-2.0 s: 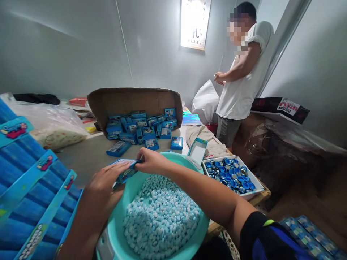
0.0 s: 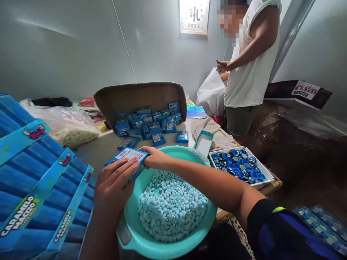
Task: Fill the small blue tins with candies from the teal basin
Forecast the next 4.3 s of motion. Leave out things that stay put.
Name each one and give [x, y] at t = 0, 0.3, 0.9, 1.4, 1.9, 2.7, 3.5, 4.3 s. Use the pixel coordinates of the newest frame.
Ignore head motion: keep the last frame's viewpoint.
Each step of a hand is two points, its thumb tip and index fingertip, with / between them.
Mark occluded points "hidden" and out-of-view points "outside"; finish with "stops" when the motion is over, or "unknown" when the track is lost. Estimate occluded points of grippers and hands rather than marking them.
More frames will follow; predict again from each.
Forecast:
left hand: [132, 174]/[139, 164] [133, 174]/[140, 164] [133, 170]/[133, 159] [133, 170]/[129, 157] [133, 171]/[133, 159] [133, 171]/[135, 158] [135, 171]/[134, 157] [132, 170]/[128, 158]
right hand: [139, 163]/[131, 157] [141, 163]/[133, 166] [137, 160]/[137, 166] [136, 160]/[136, 166] [135, 159]/[138, 166] [138, 160]/[145, 169] [137, 160]/[140, 167] [136, 159]/[137, 169]

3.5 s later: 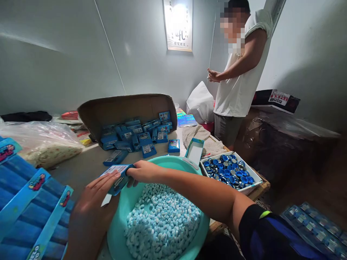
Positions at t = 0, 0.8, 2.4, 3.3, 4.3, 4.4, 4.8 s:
left hand: [121, 188]/[120, 172] [118, 187]/[113, 174] [116, 192]/[126, 181] [116, 189]/[116, 178] [119, 189]/[120, 175] [118, 188]/[117, 173] [117, 189]/[119, 177]

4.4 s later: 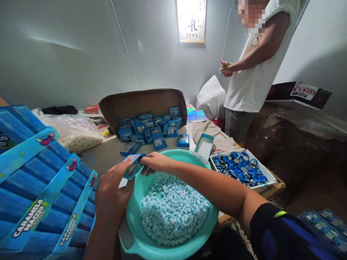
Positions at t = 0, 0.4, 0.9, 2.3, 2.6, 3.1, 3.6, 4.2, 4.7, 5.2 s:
small blue candy tin: [133, 165] [132, 166] [134, 167] stops
left hand: [134, 174]/[133, 161] [133, 175]/[134, 164] [135, 177]/[140, 169] [135, 180]/[144, 171] [137, 179]/[144, 170] [136, 175]/[136, 165] [133, 176]/[136, 166] [136, 178]/[144, 170] [135, 176]/[136, 166] [134, 179]/[140, 170]
right hand: [137, 163]/[140, 170] [134, 163]/[140, 170] [139, 165]/[141, 171] [142, 166]/[140, 171] [145, 168]/[142, 174] [139, 164]/[146, 176] [139, 163]/[142, 170] [144, 166]/[143, 173] [140, 164]/[142, 173] [141, 166]/[141, 172]

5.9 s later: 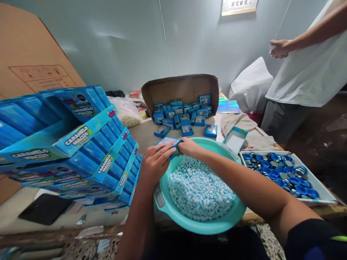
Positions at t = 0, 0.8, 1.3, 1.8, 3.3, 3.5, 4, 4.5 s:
small blue candy tin: [169, 147] [162, 141] [173, 127] [178, 131] [158, 147] [152, 148] [154, 157] [153, 164]
left hand: [167, 155]/[176, 149] [167, 154]/[179, 147] [167, 151]/[169, 142] [166, 150]/[168, 143] [163, 149]/[160, 143] [156, 150]/[151, 141] [155, 159]/[153, 148] [146, 148]/[143, 144]
right hand: [175, 147]/[172, 151] [171, 131]/[166, 139] [184, 122]/[177, 124] [187, 120]/[176, 123] unknown

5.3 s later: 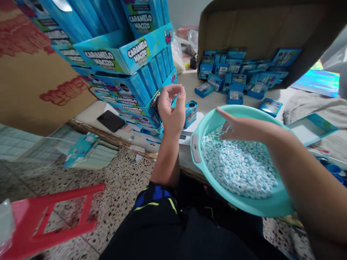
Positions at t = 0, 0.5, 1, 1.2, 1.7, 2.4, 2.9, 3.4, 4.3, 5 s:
left hand: [181, 90]/[182, 89] [181, 92]/[181, 91] [224, 171]/[218, 168] [209, 184]/[209, 174] [168, 164]/[172, 160] [173, 170]/[174, 171] [169, 168]/[171, 165] [166, 163]/[168, 162] [169, 164]/[170, 164] [169, 164]/[171, 165]
right hand: [220, 138]/[218, 109] [214, 161]/[205, 148] [220, 154]/[217, 154] [216, 139]/[213, 142] [216, 136]/[219, 141] [188, 107]/[185, 112] [189, 108]/[187, 114] [193, 109]/[190, 110] [210, 151]/[208, 150] [211, 129]/[211, 131]

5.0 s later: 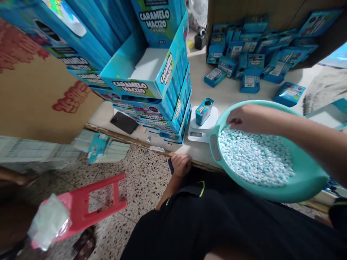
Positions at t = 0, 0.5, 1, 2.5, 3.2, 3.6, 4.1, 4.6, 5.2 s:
small blue candy tin: [204, 111] [204, 111] [204, 111] [204, 111] [204, 111] [197, 121] [200, 117] [278, 20] [130, 2]
left hand: [188, 159]/[189, 159] [188, 160]/[190, 159] [188, 160]/[191, 158] [189, 161]/[189, 159] [191, 163]/[191, 163] [195, 166]/[196, 166] [194, 163]/[193, 165] [162, 166]/[164, 166] [168, 103]/[163, 82]
right hand: [230, 126]/[229, 128] [210, 101]/[204, 104] [219, 86]/[210, 92] [273, 94]/[261, 86] [210, 125]/[197, 125] [199, 119]/[185, 115] [208, 118]/[195, 116] unknown

